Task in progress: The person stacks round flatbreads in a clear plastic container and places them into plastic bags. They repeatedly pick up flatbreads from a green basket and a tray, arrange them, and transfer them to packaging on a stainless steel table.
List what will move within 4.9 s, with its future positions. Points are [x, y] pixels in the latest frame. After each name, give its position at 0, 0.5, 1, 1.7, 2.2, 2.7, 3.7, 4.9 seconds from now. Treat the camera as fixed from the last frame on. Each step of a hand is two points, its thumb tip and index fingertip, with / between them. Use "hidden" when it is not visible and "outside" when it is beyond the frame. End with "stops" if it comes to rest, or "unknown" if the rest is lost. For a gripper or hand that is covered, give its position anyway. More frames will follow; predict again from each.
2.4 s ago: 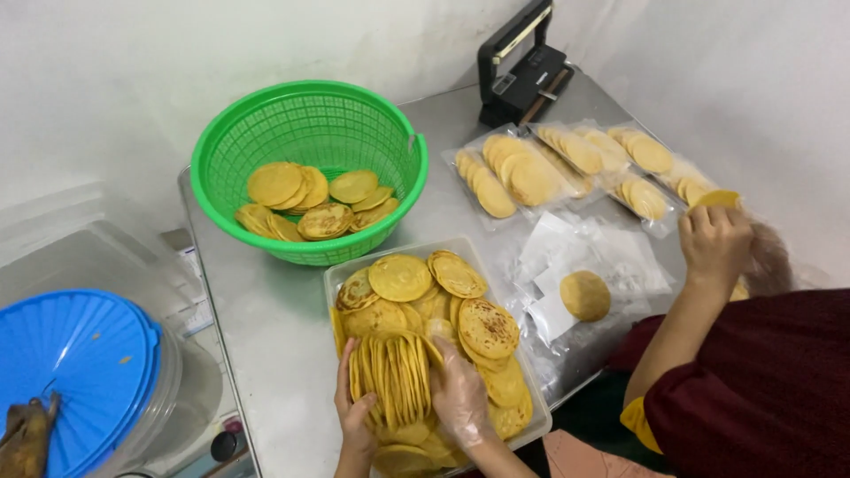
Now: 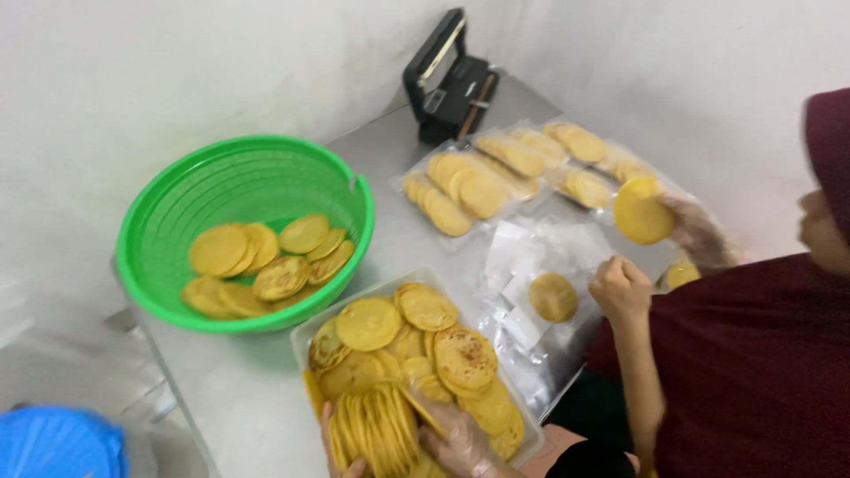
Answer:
stack of yellow flatbreads: [375, 430] [370, 434] [361, 441] [361, 433] [363, 437] [368, 431] [368, 436] [369, 438]
round yellow flatbread: [422, 409] [435, 350] [434, 320] stops
brown-spotted flatbread: hidden hidden hidden [408, 396] [437, 358] [455, 342] stops
round yellow flatbread: hidden hidden hidden hidden hidden hidden [412, 413] [431, 384]
right hand: [419, 427]/[411, 388] [437, 370]/[438, 349] [382, 448]/[374, 379] [406, 414]/[391, 380] [428, 358]/[439, 323] [371, 389]/[382, 381] [411, 434]/[424, 384] [400, 423]/[379, 386]

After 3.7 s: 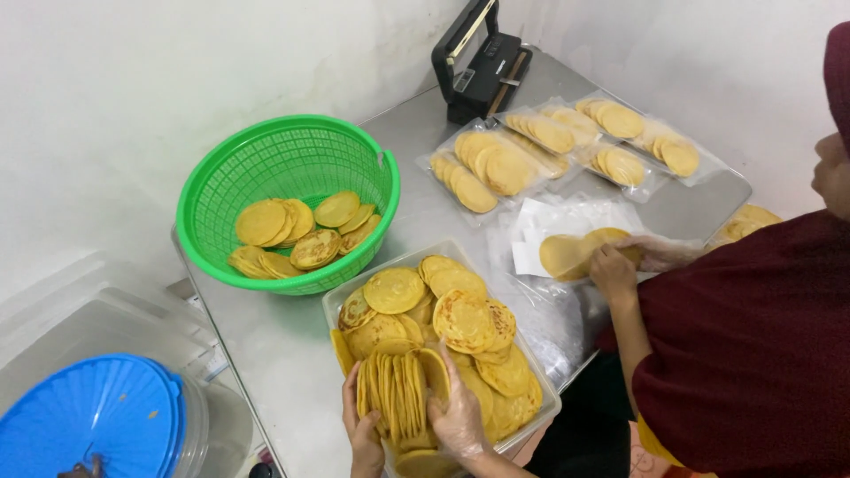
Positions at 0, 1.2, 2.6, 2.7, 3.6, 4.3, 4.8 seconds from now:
stack of yellow flatbreads: [392, 393] [392, 394] [385, 400] [383, 398] [385, 396] [380, 402] [375, 400]
round yellow flatbread: [433, 376] [450, 348] hidden hidden hidden hidden hidden
lightly browned flatbread: hidden hidden [430, 351] [439, 349] [454, 351] [454, 351] hidden
left hand: [377, 409]/[357, 366] [382, 406]/[352, 379] [367, 410]/[346, 379] stops
right hand: [432, 394]/[444, 348] [421, 381]/[402, 348] [440, 371]/[429, 343] [435, 360]/[450, 302] [406, 384]/[395, 352] [412, 380]/[401, 349] [453, 362]/[453, 322]

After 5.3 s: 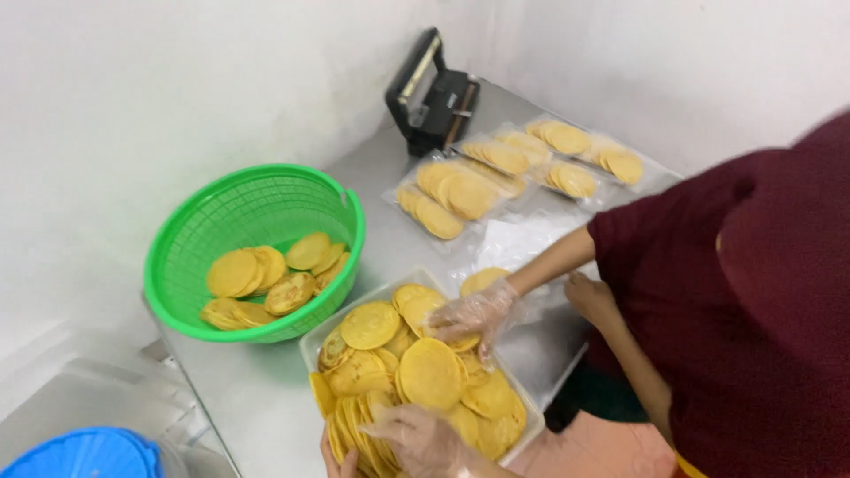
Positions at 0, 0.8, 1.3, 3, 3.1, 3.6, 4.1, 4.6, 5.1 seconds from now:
stack of yellow flatbreads: [361, 433] [366, 441] [370, 436] [396, 415] [396, 416] [404, 417] [402, 425] [400, 424] [387, 435]
large mottled flatbread: hidden hidden hidden [409, 389] [404, 383] [416, 382] [418, 389] [409, 392] [430, 373]
left hand: [363, 456]/[338, 427] [361, 444]/[338, 418] [357, 439]/[336, 420] unknown
right hand: [396, 440]/[373, 433] [383, 445]/[364, 406] [376, 427]/[373, 388] [425, 390]/[411, 375] [421, 385]/[408, 375] [424, 391]/[416, 375] [428, 394]/[418, 378] [421, 407]/[405, 374] [424, 408]/[413, 361]

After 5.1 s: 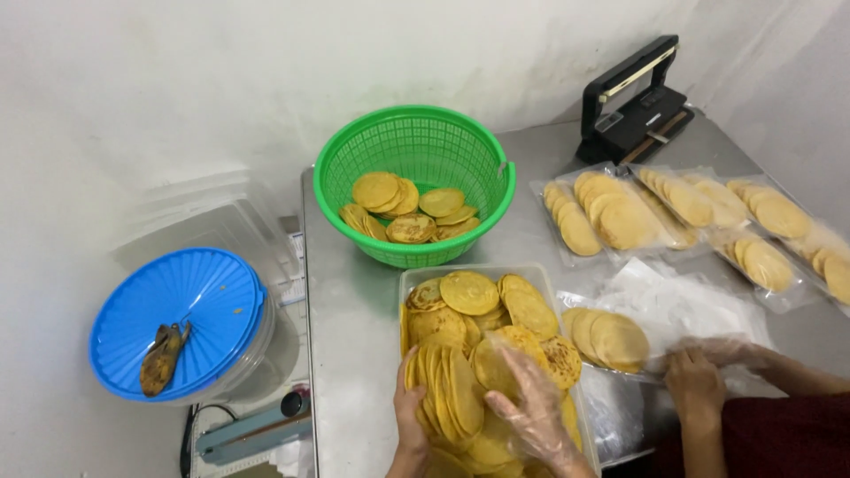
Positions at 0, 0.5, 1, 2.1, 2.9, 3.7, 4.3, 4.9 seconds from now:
stack of yellow flatbreads: [442, 390] [457, 400] [457, 401] [456, 397] [458, 396] [454, 399] [438, 396] [427, 399]
left hand: [424, 380]/[415, 347] [452, 398]/[434, 354] [450, 396]/[430, 356] [443, 393]/[427, 358] [446, 400]/[422, 362] [446, 398]/[421, 364] [413, 397]/[398, 364] [410, 407]/[400, 366]
right hand: [489, 388]/[499, 341] [474, 408]/[479, 376] [475, 406]/[478, 373] [476, 391]/[468, 361] [484, 404]/[472, 352] [481, 386]/[467, 366] [464, 407]/[461, 361] [443, 373]/[428, 349]

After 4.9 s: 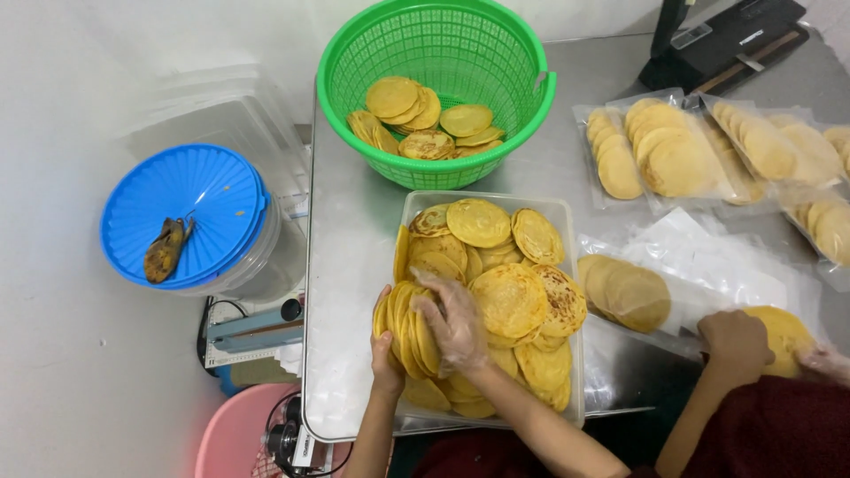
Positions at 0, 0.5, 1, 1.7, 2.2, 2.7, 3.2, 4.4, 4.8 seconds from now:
round yellow flatbread: hidden hidden [435, 348] [424, 385] [486, 287] [486, 287] hidden hidden hidden
right hand: [421, 304]/[414, 277] [451, 291]/[447, 309] [440, 331]/[440, 326] [433, 392]/[441, 369] [409, 328]/[442, 284] [410, 345]/[426, 281] [410, 367]/[421, 274] [398, 338]/[421, 276] [408, 346]/[425, 282]

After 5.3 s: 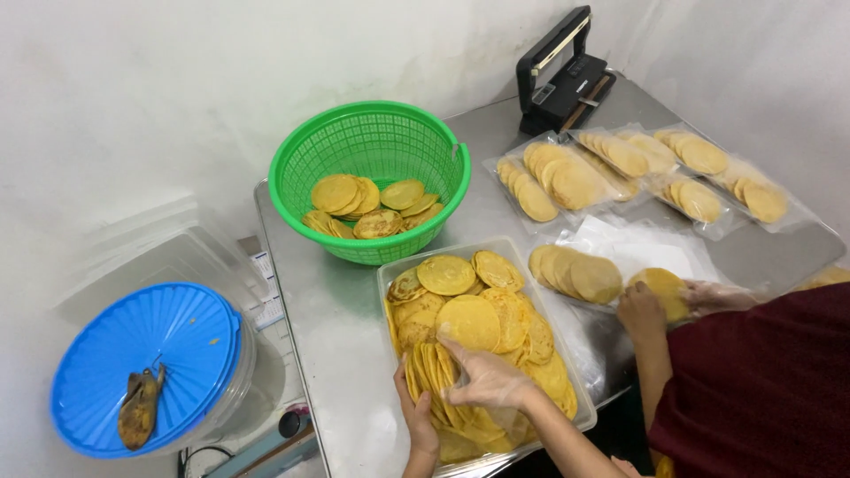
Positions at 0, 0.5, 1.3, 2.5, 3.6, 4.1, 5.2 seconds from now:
stack of yellow flatbreads: [434, 382] [431, 382] [437, 382] [439, 377] [439, 382] [436, 383] [453, 389]
round yellow flatbread: hidden hidden hidden hidden [466, 365] [461, 365] [519, 311]
left hand: [425, 387]/[404, 354] [419, 386]/[402, 354] [425, 386]/[408, 353] [435, 391]/[411, 354] [422, 391]/[403, 354] [419, 393]/[402, 357] [468, 389]/[420, 353]
right hand: [447, 397]/[436, 335] [431, 380]/[434, 332] [455, 379]/[445, 336] [455, 357]/[435, 332] [470, 375]/[464, 338] [473, 376]/[459, 343] [478, 415]/[461, 360]

